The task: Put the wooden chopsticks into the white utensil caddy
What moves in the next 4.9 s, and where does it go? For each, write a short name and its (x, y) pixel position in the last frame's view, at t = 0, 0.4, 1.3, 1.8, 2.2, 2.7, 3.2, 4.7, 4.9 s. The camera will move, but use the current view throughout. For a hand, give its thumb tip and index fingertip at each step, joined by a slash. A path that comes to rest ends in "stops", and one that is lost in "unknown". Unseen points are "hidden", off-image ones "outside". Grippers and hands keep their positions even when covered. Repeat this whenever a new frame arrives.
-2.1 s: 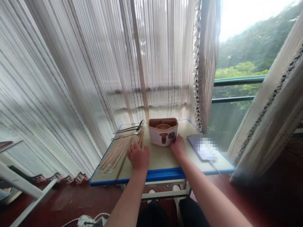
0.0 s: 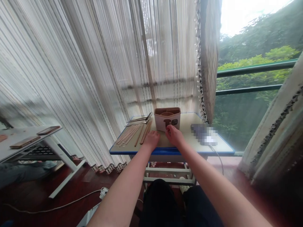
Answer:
wooden chopstick: hidden hidden hidden (151, 128) (152, 118) (159, 130) (168, 131) (163, 115) (175, 112)
left hand: (156, 136)/(159, 136) (156, 137)/(154, 135) (149, 136)/(147, 136) (147, 134)/(146, 134) (145, 133)/(145, 131) (150, 133)/(152, 132) (152, 133)/(150, 128) (165, 115)/(164, 115) (176, 110)/(175, 110)
right hand: (166, 131)/(166, 129) (174, 125)/(175, 122) (166, 135)/(165, 135) (166, 135)/(166, 135) (166, 135)/(166, 135) (165, 132)/(163, 128) (166, 132)/(165, 132) (172, 126)/(169, 124) (179, 123)/(175, 121)

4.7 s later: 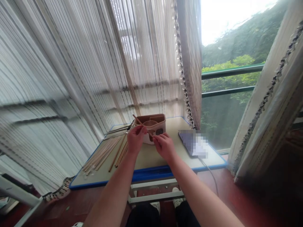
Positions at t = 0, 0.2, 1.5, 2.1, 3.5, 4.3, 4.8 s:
wooden chopstick: (144, 127) (158, 123) (145, 92) (146, 98) (151, 109) (148, 109) (147, 113)
left hand: (146, 127)/(145, 127) (159, 121)/(157, 120) (144, 91)/(144, 88) (146, 95)/(145, 92) (150, 102)/(150, 102) (149, 109)/(148, 110) (145, 114)/(143, 113)
right hand: (155, 140)/(152, 138) (164, 136)/(159, 134) (147, 102)/(148, 106) (149, 106)/(148, 108) (152, 115)/(153, 115) (156, 116)/(151, 112) (156, 112)/(152, 110)

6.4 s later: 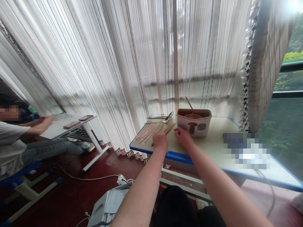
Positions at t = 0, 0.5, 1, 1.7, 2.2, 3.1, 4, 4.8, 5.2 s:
wooden chopstick: hidden hidden (170, 130) (166, 131) (167, 131) (168, 129) (170, 116) (190, 87) (189, 87)
left hand: (162, 135)/(164, 136) (163, 136)/(164, 137) (162, 135)/(162, 134) (165, 136)/(163, 137) (165, 134)/(164, 134) (168, 132)/(167, 129) (168, 112)/(168, 112) (188, 81)/(186, 81) (189, 82)/(188, 82)
right hand: (177, 132)/(175, 131) (176, 132)/(175, 130) (176, 134)/(174, 126) (175, 134)/(170, 128) (171, 134)/(170, 133) (172, 130)/(170, 128) (177, 130)/(175, 130) (197, 98)/(197, 100) (196, 100)/(196, 102)

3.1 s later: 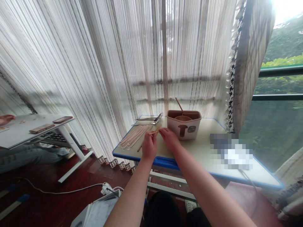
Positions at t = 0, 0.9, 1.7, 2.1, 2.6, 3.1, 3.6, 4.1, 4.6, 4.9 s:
wooden chopstick: (155, 132) (158, 119) (178, 88) (178, 87) (177, 90) (179, 90) (179, 95) (179, 97) (181, 102) (182, 103)
left hand: (155, 136)/(155, 133) (155, 114)/(155, 114) (176, 81)/(174, 81) (177, 83)/(176, 82) (176, 86)/(176, 86) (181, 90)/(180, 89) (179, 90)/(179, 91) (179, 93)/(178, 93) (179, 94)/(178, 93) (180, 96)/(179, 95)
right hand: (160, 133)/(158, 131) (165, 133)/(163, 134) (186, 99)/(185, 101) (184, 102)/(184, 103) (182, 102)/(182, 104) (183, 103)/(182, 105) (186, 110)/(184, 109) stops

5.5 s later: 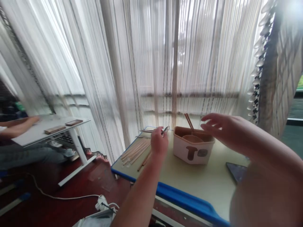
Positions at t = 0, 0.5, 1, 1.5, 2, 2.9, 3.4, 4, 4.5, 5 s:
wooden chopstick: hidden hidden hidden hidden hidden (172, 158) (171, 158) (167, 155) stops
left hand: (165, 130)/(164, 127) (159, 158)/(160, 156) (156, 159)/(158, 158) (155, 156)/(156, 154) unknown
right hand: (202, 125)/(201, 122) (186, 168)/(185, 161) (186, 171)/(186, 162) (186, 171)/(187, 158) (186, 171)/(186, 160) (193, 163)/(187, 162) (191, 173)/(187, 170) (190, 172)/(187, 166) (184, 177)/(182, 173) (181, 176)/(179, 176)

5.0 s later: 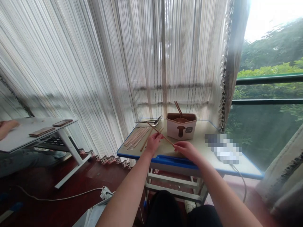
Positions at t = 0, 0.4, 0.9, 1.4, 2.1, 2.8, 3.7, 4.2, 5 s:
wooden chopstick: (162, 136) (173, 102) (180, 87) (180, 93) (179, 96) (179, 98) (180, 103) (181, 106) (179, 105)
left hand: (162, 134)/(163, 135) (175, 104)/(176, 105) (182, 90)/(182, 90) (182, 95)/(182, 95) (181, 98)/(181, 98) (183, 100)/(182, 101) (181, 98)/(180, 100) (180, 102)/(179, 99) (178, 101)/(177, 99)
right hand: (174, 146)/(173, 148) (185, 120)/(184, 122) (184, 104)/(185, 106) (186, 109)/(185, 110) (184, 114)/(184, 113) (183, 112)/(183, 112) (183, 114)/(184, 115) (183, 115)/(184, 115) (181, 113)/(181, 113)

